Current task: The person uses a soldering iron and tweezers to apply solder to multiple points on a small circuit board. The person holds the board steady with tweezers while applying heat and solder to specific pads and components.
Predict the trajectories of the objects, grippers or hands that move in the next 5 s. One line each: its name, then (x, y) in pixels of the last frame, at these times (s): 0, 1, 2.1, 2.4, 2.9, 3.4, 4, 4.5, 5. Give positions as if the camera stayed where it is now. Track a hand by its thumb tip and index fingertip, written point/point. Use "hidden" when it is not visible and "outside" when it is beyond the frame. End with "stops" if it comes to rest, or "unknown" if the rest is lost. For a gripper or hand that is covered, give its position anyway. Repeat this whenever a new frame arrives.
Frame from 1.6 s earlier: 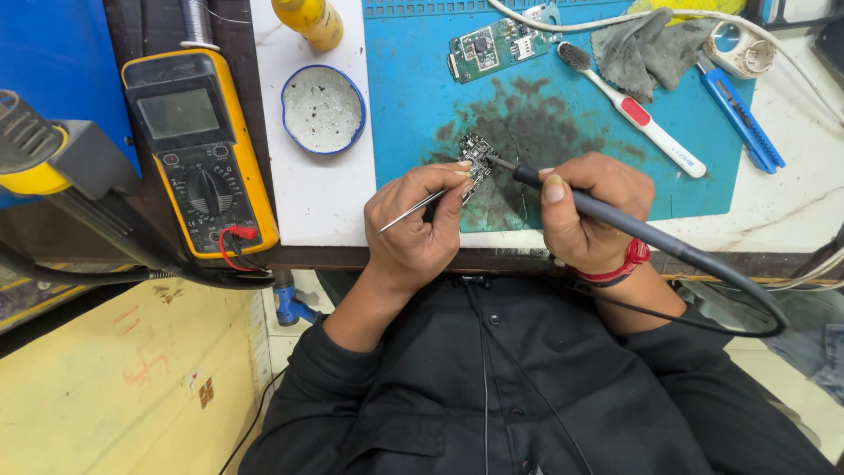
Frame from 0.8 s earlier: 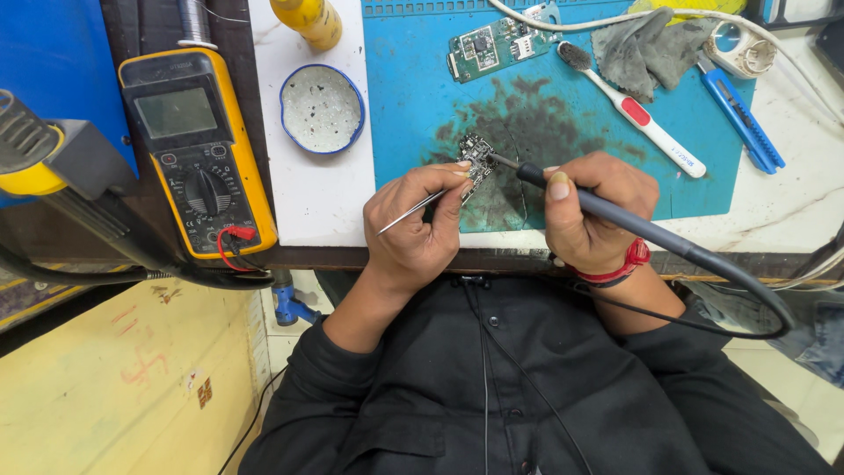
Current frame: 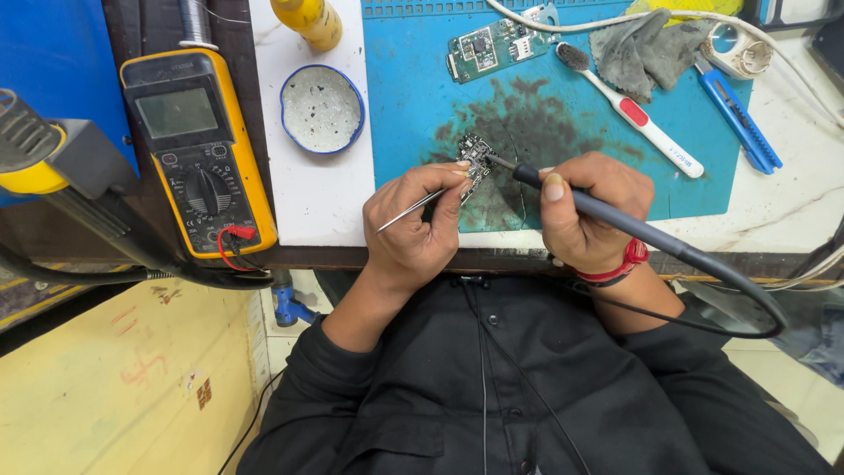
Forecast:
grey soldering iron: (588, 206) (553, 181) (564, 214) (589, 185) (558, 126) (513, 110) (494, 149) (485, 193) (520, 189)
metal tweezers: (423, 202) (386, 184) (404, 212) (422, 188) (386, 131) (349, 114) (342, 148) (340, 189) (374, 185)
small black circuit board: (471, 166) (432, 148) (449, 178) (470, 152) (434, 93) (395, 77) (385, 114) (382, 159) (417, 155)
left hand: (464, 181)/(455, 177) (428, 162)/(416, 158) (441, 191)/(433, 187) (462, 173)/(451, 169) (431, 113)/(419, 107) (387, 85)/(376, 78) (388, 128)/(376, 123) (383, 175)/(371, 171) (411, 172)/(400, 168)
right hand: (552, 173)/(558, 181) (516, 152)/(522, 159) (529, 179)/(533, 187) (552, 161)/(555, 169) (525, 98)/(530, 110) (477, 70)/(484, 83) (468, 117)/(475, 127) (458, 168)/(465, 176) (485, 165)/(492, 173)

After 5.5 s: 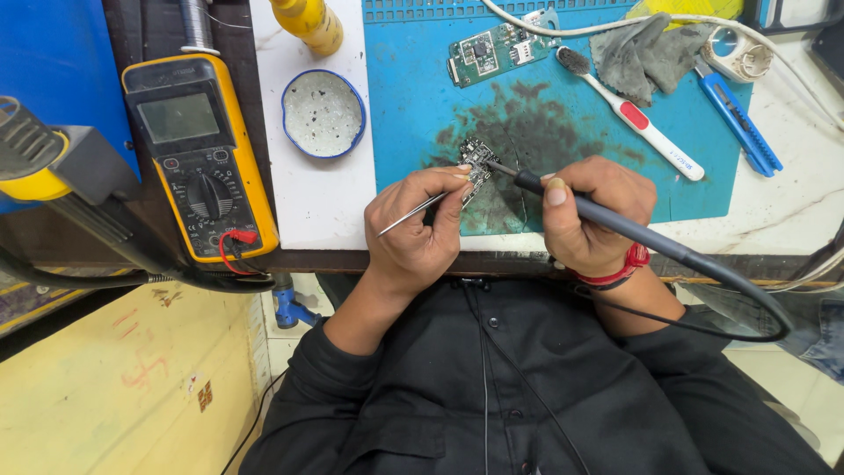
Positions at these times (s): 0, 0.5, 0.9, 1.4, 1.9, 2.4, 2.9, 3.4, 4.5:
grey soldering iron: (589, 211) (551, 211) (486, 277) (492, 294) (486, 239) (497, 236) (520, 224) (507, 220) (532, 219)
metal tweezers: (423, 205) (439, 213) (369, 285) (355, 284) (331, 231) (337, 223) (356, 212) (343, 208) (406, 200)
small black circuit board: (472, 170) (475, 193) (449, 278) (462, 292) (449, 239) (466, 229) (466, 229) (466, 229) (455, 196)
left hand: (469, 182)/(458, 178) (467, 202)/(460, 198) (387, 271)/(379, 262) (374, 270)/(365, 265) (355, 214)/(348, 213) (361, 204)/(353, 203) (379, 196)/(369, 195) (365, 190)/(356, 191) (437, 191)/(431, 187)
right hand: (553, 174)/(557, 183) (530, 193)/(532, 191) (446, 289)/(471, 256) (462, 304)/(478, 280) (455, 249)/(472, 222) (469, 241)/(485, 214) (498, 230)/(523, 199) (485, 223)/(505, 195) (510, 201)/(515, 198)

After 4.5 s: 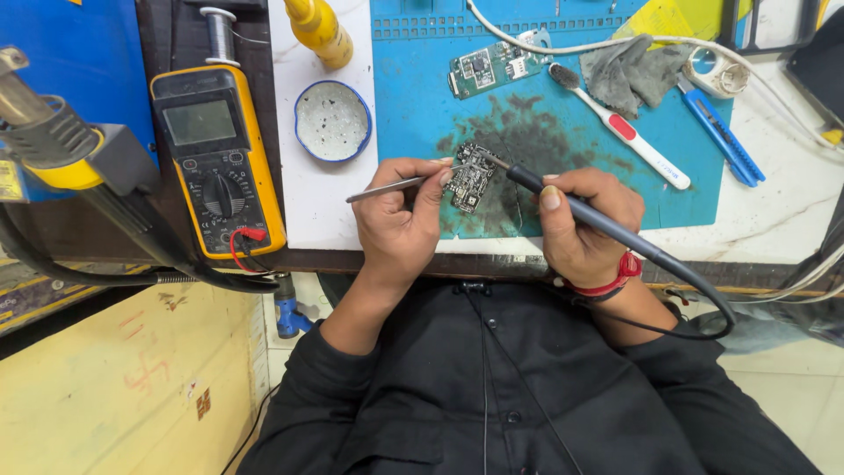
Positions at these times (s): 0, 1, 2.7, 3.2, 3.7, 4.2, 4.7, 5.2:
grey soldering iron: (580, 210) (580, 202) (581, 204) (579, 209) (578, 213) (582, 208) (580, 214) (597, 195)
metal tweezers: (404, 185) (406, 170) (409, 180) (412, 183) (412, 186) (414, 185) (413, 189) (422, 184)
small black circuit board: (471, 177) (472, 160) (472, 162) (475, 166) (475, 169) (476, 166) (475, 170) (485, 169)
right hand: (549, 184)/(554, 181) (544, 175)/(551, 177) (546, 177)/(554, 183) (546, 179)/(553, 183) (545, 182)/(553, 188) (546, 179)/(555, 186) (546, 183)/(555, 192) (559, 176)/(562, 155)

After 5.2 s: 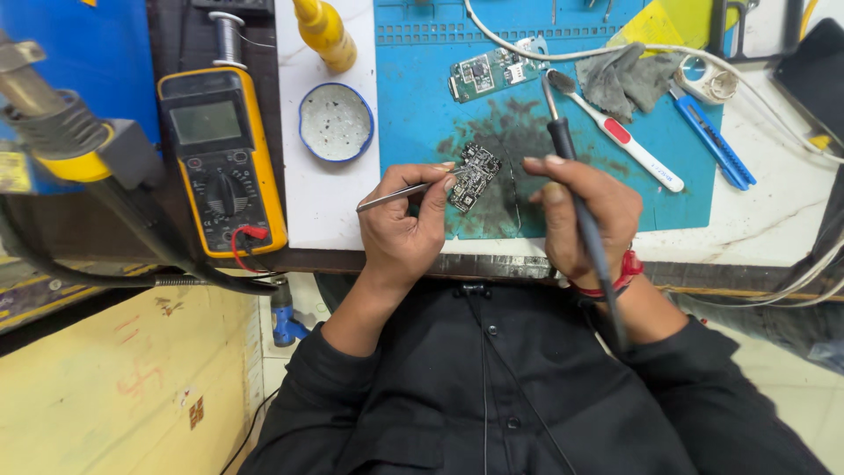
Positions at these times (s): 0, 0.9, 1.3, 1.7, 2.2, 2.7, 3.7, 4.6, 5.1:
grey soldering iron: (579, 201) (570, 156) (606, 209) (603, 215) (604, 216) (600, 216) (593, 218) stops
metal tweezers: (411, 190) (409, 205) (427, 210) (432, 212) (432, 212) (431, 213) (425, 215) stops
left hand: (449, 178)/(438, 174) (447, 193)/(429, 184) (466, 195)/(453, 191) (467, 197)/(454, 195) (470, 196)/(457, 194) (468, 198)/(455, 195) (460, 199)/(449, 198) stops
right hand: (543, 182)/(546, 161) (530, 174)/(553, 123) (561, 188)/(571, 186) (561, 198)/(568, 198) (563, 197)/(571, 197) (559, 197)/(568, 197) (553, 200)/(560, 200) stops

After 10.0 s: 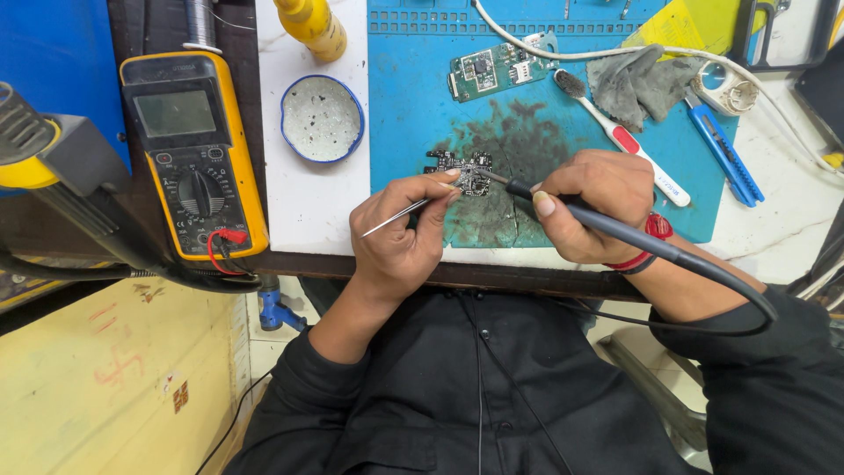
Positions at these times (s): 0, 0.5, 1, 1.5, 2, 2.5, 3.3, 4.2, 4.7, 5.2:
grey soldering iron: (583, 215) (582, 216) (583, 218) (581, 220) (581, 221) (549, 198) (504, 182) (554, 222) stops
metal tweezers: (413, 206) (410, 204) (411, 206) (410, 207) (409, 209) (392, 206) (397, 204) (398, 210) (410, 213) (408, 212)
left hand: (451, 190)/(442, 188) (448, 187)/(438, 187) (449, 188)/(437, 188) (447, 191)/(436, 190) (446, 192)/(434, 191) (437, 186)/(421, 181) (437, 194)/(421, 186) (435, 190)/(420, 185) (445, 193)/(434, 189) (443, 193)/(432, 189)
right hand: (543, 190)/(552, 193) (543, 191)/(550, 194) (543, 194)/(549, 197) (541, 196)/(550, 199) (541, 196)/(552, 199) (503, 189)/(509, 158) (492, 177)/(470, 142) (515, 200)/(522, 192) stops

